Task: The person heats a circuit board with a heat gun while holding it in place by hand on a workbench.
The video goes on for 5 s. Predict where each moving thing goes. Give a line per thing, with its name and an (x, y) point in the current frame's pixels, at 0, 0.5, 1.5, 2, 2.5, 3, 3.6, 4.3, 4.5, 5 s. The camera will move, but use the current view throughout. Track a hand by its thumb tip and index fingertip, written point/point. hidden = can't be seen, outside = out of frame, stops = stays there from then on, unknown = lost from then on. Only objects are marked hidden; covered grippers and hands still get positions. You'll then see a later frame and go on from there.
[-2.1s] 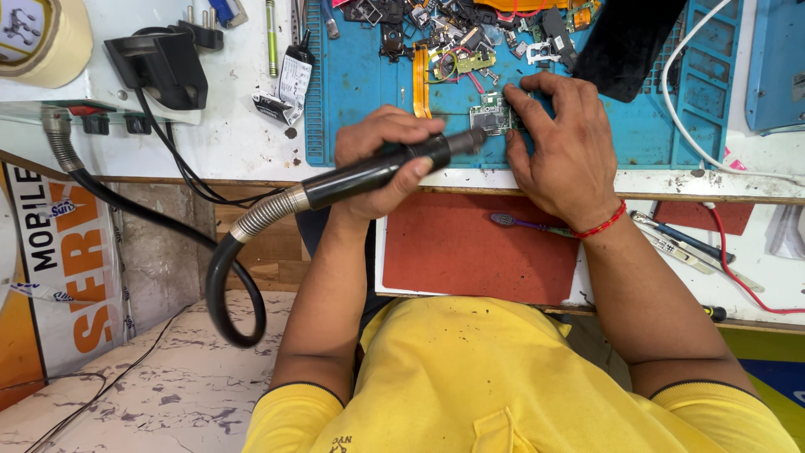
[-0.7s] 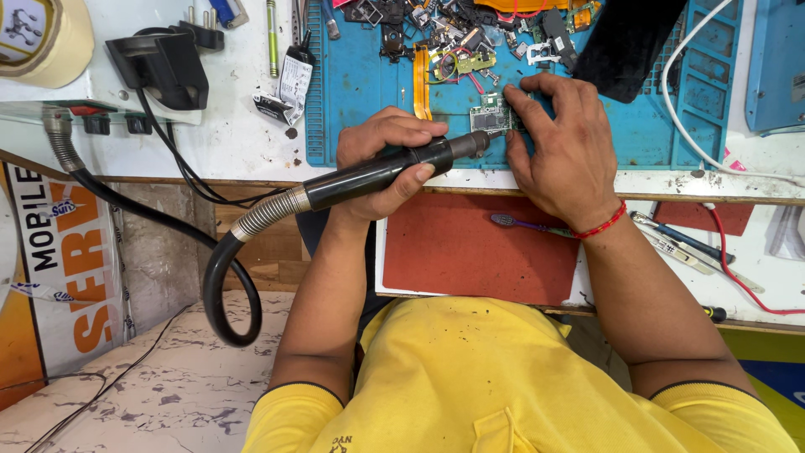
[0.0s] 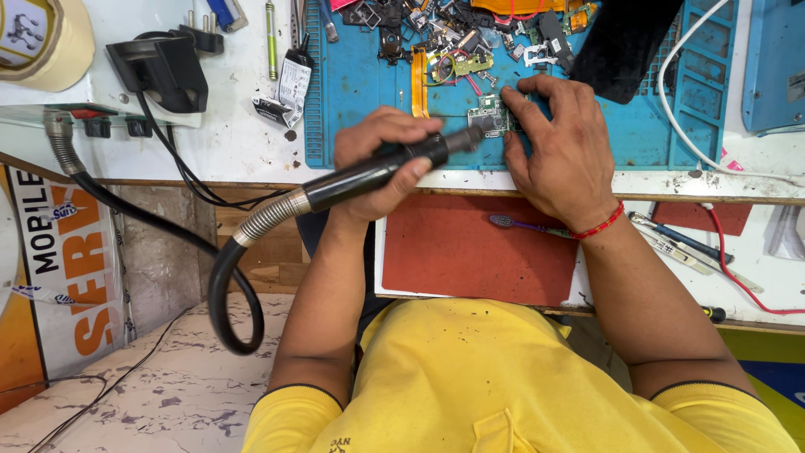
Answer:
black hot air gun with hose: (376, 171) (375, 172) (367, 166) (357, 169) (352, 163) (356, 164) (369, 170) stops
left hand: (428, 164)/(421, 138) (425, 160)/(418, 136) (417, 148)/(412, 129) (401, 144)/(397, 131) (393, 136)/(393, 127) (401, 140)/(400, 130) (415, 149)/(408, 129) stops

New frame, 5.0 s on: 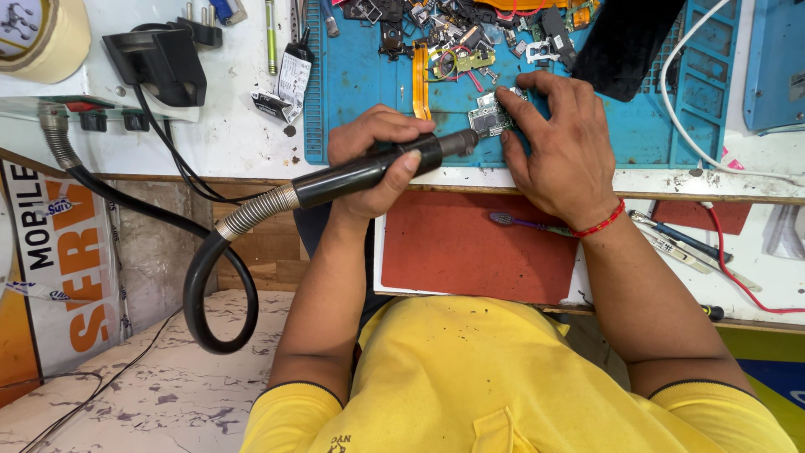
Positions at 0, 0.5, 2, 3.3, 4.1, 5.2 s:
black hot air gun with hose: (369, 171) (364, 167) (363, 154) (355, 158) (358, 151) (368, 160)
left hand: (415, 148)/(410, 133) (410, 147)/(406, 130) (412, 138)/(406, 118) (398, 134)/(397, 120) (404, 134)/(404, 119) (419, 146)/(416, 125)

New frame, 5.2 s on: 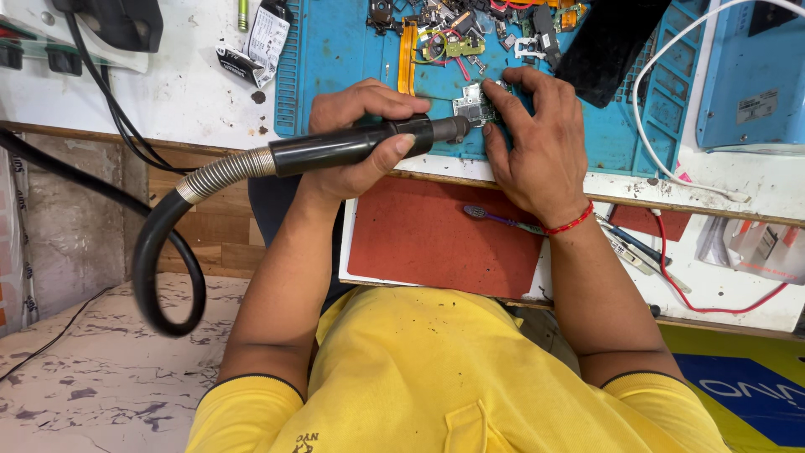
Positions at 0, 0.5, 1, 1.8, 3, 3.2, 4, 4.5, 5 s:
left hand: (410, 135)/(406, 113) (409, 128)/(404, 105) (406, 119)/(399, 96) (406, 119)/(397, 96) (405, 123)/(396, 101) (401, 119)/(395, 98) (402, 117)/(395, 98) (398, 114)/(392, 96) (402, 128)/(398, 112)

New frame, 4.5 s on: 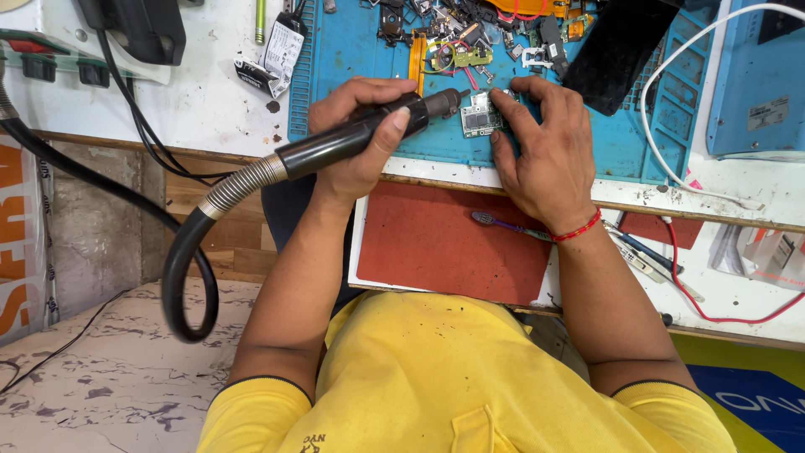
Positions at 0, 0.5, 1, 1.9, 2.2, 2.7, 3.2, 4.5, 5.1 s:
black hot air gun with hose: (355, 137) (356, 139) (360, 146) (362, 148) (365, 155) (367, 153) (362, 148) (349, 143) (350, 157)
left hand: (407, 120)/(401, 102) (411, 133)/(407, 118) (416, 138)/(411, 114) (419, 141)/(413, 117) (421, 142)/(414, 121) (424, 144)/(416, 119) (417, 139)/(412, 113) (401, 128)/(398, 111) (401, 133)/(397, 118)

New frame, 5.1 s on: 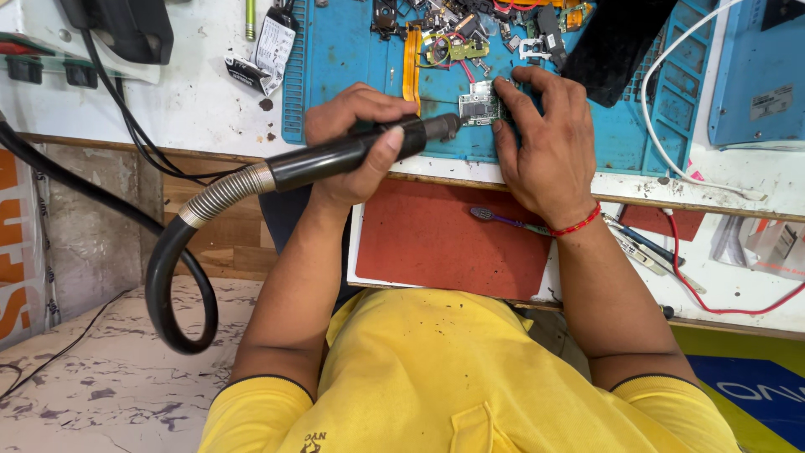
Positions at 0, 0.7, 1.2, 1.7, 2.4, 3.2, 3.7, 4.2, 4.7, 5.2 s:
black hot air gun with hose: (347, 155) (351, 151) (350, 155) (354, 154) (353, 148) (365, 155) (365, 154) (364, 146) (360, 144) (358, 142)
left hand: (398, 130)/(394, 114) (404, 131)/(399, 112) (403, 133)/(399, 116) (407, 134)/(401, 116) (410, 136)/(402, 113) (425, 153)/(420, 120) (421, 144)/(416, 118) stops

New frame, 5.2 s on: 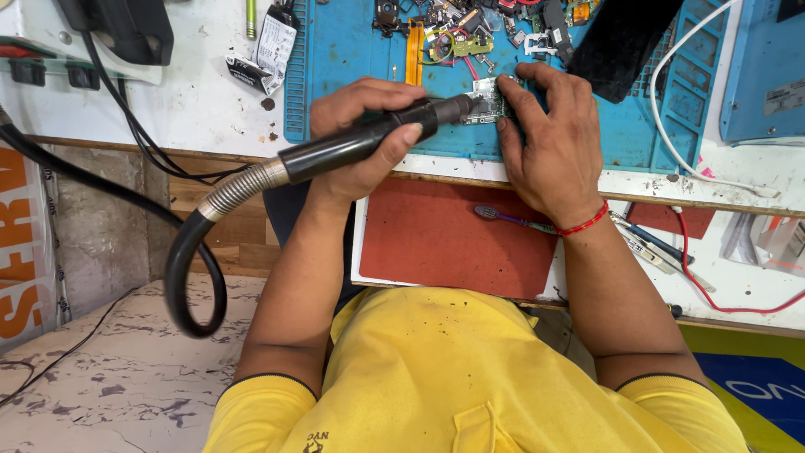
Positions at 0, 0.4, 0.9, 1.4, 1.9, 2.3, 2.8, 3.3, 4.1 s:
left hand: (420, 138)/(415, 113) (420, 137)/(414, 112) (416, 130)/(407, 104) (413, 130)/(405, 105) (411, 130)/(404, 107) (421, 136)/(413, 109) (421, 137)/(415, 108) (404, 124)/(397, 106) (399, 123)/(394, 110)

